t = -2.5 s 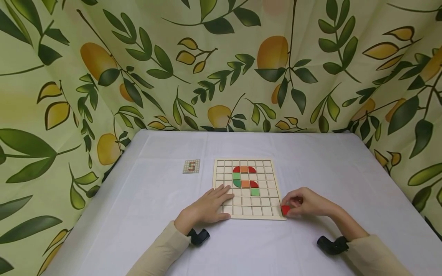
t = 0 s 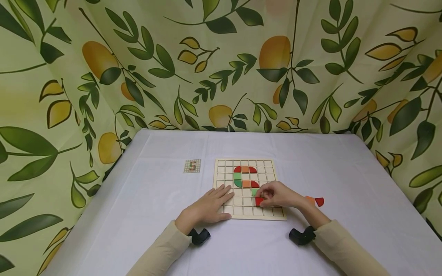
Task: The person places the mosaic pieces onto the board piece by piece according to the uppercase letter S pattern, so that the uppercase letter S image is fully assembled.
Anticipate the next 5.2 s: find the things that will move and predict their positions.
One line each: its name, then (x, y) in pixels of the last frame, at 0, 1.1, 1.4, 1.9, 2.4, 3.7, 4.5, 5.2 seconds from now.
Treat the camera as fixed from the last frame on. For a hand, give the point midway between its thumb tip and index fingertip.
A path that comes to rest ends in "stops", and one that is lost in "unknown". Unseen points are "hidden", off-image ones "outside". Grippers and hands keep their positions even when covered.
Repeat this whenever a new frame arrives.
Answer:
right hand: (261, 205) (258, 204) (258, 204) (258, 204) (261, 203) (285, 203) (301, 201) (311, 202)

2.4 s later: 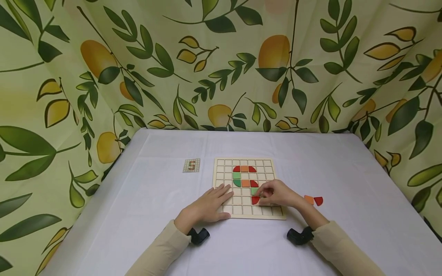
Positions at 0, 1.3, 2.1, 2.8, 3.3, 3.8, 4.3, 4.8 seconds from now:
right hand: (260, 203) (284, 203) (300, 200) (310, 202) (314, 203) (316, 204) (314, 204) (310, 198)

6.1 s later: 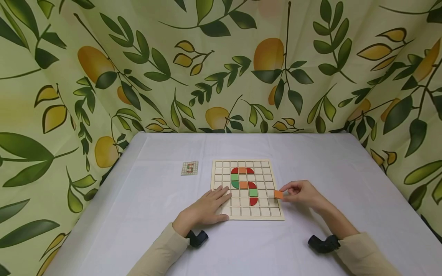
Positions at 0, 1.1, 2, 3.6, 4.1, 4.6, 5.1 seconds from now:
orange square mosaic piece: (278, 195) (259, 197) (249, 199) (245, 202) stops
right hand: (285, 198) (263, 201) (253, 203) (250, 204) (253, 205) (260, 205) (267, 206)

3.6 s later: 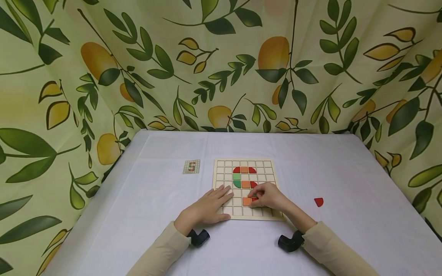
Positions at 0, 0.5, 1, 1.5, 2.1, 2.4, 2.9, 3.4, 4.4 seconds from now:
right hand: (252, 204) (255, 205) (262, 206) (270, 207) (282, 208) (288, 206) (296, 204) (307, 202) (320, 204)

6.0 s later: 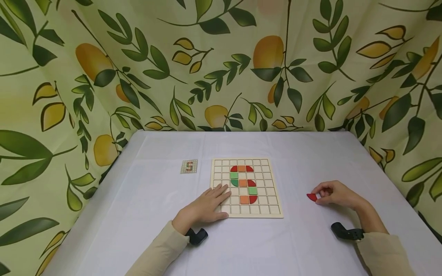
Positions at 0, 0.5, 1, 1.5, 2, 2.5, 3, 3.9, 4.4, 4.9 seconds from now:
red quarter-circle mosaic piece: (312, 197) (305, 195) (297, 195) (284, 197) (276, 196) (268, 194) (260, 195) (252, 197) (247, 198) (245, 198)
right hand: (318, 201) (311, 199) (302, 199) (289, 200) (281, 200) (272, 198) (265, 198) (256, 200) (252, 202) (249, 202)

